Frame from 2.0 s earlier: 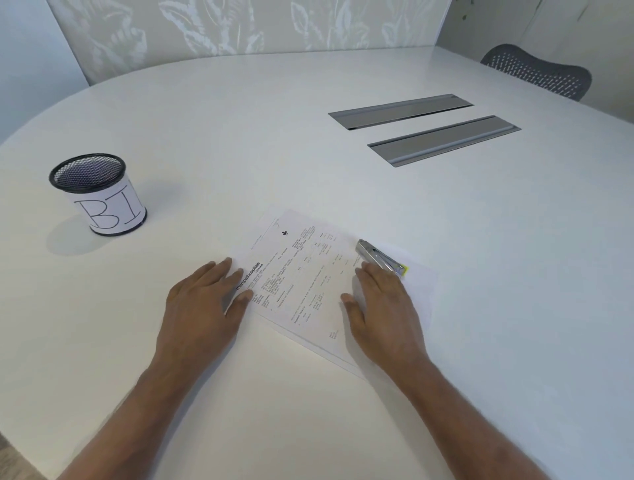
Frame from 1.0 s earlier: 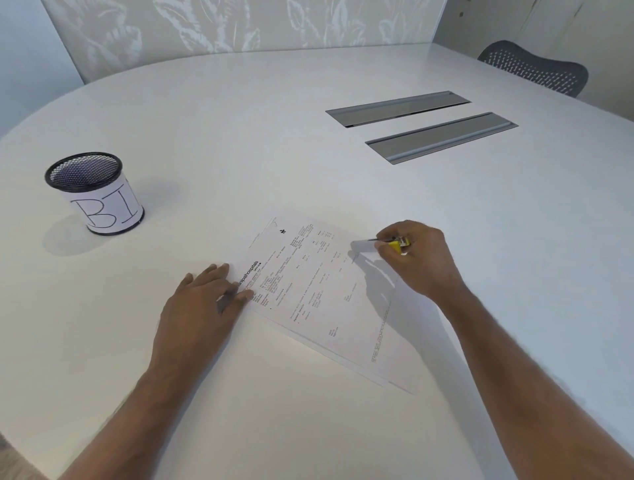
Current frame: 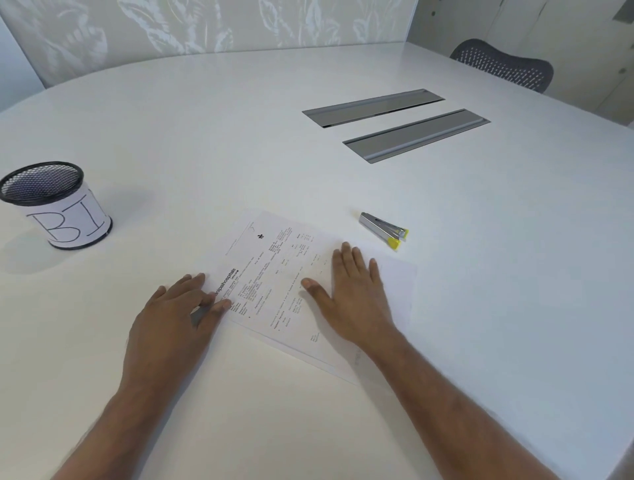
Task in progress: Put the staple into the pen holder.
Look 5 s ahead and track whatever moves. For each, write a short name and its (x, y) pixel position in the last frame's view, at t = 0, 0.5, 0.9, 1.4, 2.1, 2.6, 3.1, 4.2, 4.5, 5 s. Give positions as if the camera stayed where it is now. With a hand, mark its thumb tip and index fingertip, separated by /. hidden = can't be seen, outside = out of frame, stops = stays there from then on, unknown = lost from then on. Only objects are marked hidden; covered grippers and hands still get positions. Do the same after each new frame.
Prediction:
left hand: (223, 305)/(217, 309) (225, 306)/(219, 311) (224, 305)/(219, 314) (225, 305)/(220, 313) (223, 303)/(213, 306) (223, 305)/(212, 307) (222, 307)/(212, 307) (219, 299)/(210, 298) (226, 285)/(215, 275) (231, 286)/(223, 277)
right hand: (307, 281)/(339, 247) (315, 273)/(343, 241) (248, 291)/(267, 251) (253, 248)/(261, 225) (249, 229)/(249, 231) (259, 219)/(259, 219) (242, 231)/(250, 229) (250, 227)/(254, 236) (253, 217)/(254, 223) (239, 224)/(242, 224)

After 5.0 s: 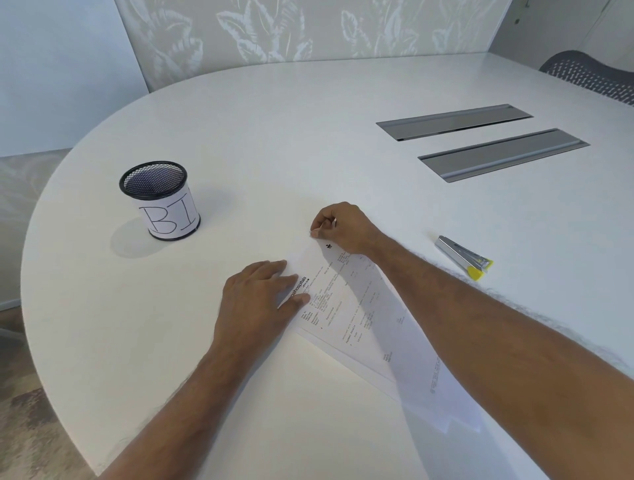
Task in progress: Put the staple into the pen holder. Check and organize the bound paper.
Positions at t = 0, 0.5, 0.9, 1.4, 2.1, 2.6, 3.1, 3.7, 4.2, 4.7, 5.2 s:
printed paper sheets: (372, 317) (372, 317) (372, 317) (372, 317) (372, 317) (372, 317) (372, 317) (373, 301) (380, 267) (380, 247) (418, 187)
small loose metal staple: hidden hidden (325, 230) (293, 214) hidden hidden hidden hidden hidden hidden hidden
left hand: (305, 297)/(296, 285) (304, 296)/(296, 283) (305, 295)/(297, 282) (305, 290)/(294, 280) (297, 264)/(292, 255) (281, 265)/(272, 257) (321, 265)/(288, 252) (302, 251)/(300, 252) (281, 248)/(293, 227) (278, 255)/(284, 229) (314, 130)/(312, 121)
right hand: (313, 234)/(316, 234) (325, 227)/(331, 230) (329, 217)/(326, 226) (296, 208)/(293, 205) (160, 153)/(145, 166) (276, 177)/(273, 179) (388, 309)/(417, 275) (469, 284)/(501, 270) (462, 264)/(467, 254) (455, 262)/(471, 251) (488, 186)/(475, 180)

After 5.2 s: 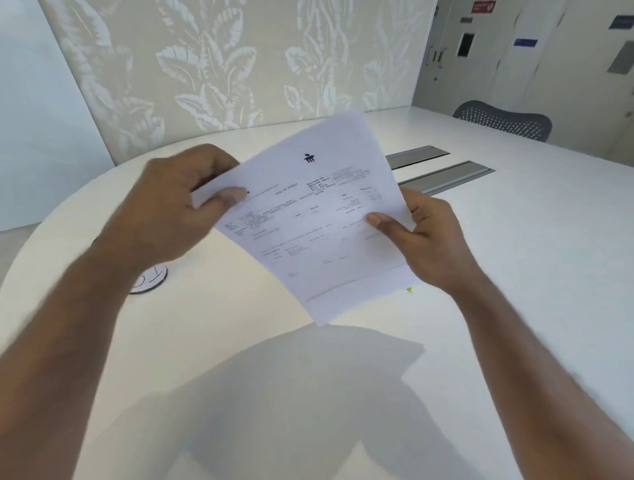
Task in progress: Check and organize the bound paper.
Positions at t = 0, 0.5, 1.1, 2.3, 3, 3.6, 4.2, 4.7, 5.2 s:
printed paper sheets: (312, 218) (316, 237) (310, 278) (293, 339) (303, 342) (317, 346) (318, 349) (314, 351) (317, 329)
silver and yellow stapler: (410, 289) (410, 289) (410, 289) (389, 212) (320, 230) (298, 232) (298, 231) (331, 203) hidden
left hand: (240, 189)/(237, 183) (258, 221)/(265, 203) (252, 238)/(266, 235) (243, 297)/(257, 302) (260, 293)/(266, 306) (273, 293)/(273, 307) (277, 297)/(280, 314) (272, 300)/(277, 314) (259, 286)/(276, 289)
right hand: (372, 212)/(366, 209) (364, 250)/(360, 241) (352, 270)/(344, 264) (402, 203)/(383, 205) (326, 229)/(318, 221) (300, 227)/(294, 225) (299, 228)/(295, 223) (336, 196)/(330, 192) (395, 277)/(400, 280)

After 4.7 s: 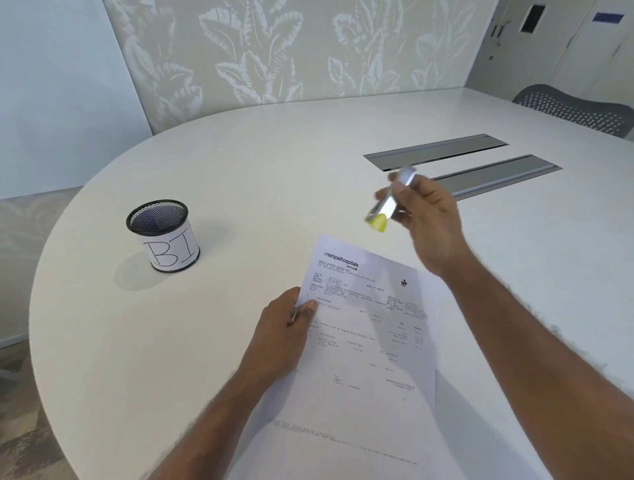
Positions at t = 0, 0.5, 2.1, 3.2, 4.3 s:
printed paper sheets: (352, 361) (362, 343) (373, 262) (310, 281) (319, 308)
silver and yellow stapler: (390, 199) hidden hidden (455, 293) (455, 293)
left hand: (310, 298)/(313, 314) (300, 285)/(318, 290) (181, 287)/(142, 247) (262, 259)/(276, 236) (263, 289)/(263, 271)
right hand: (394, 189)/(387, 184) (443, 283)/(449, 287) (461, 263)/(430, 220) (364, 282)/(352, 285) (372, 296)/(383, 279)

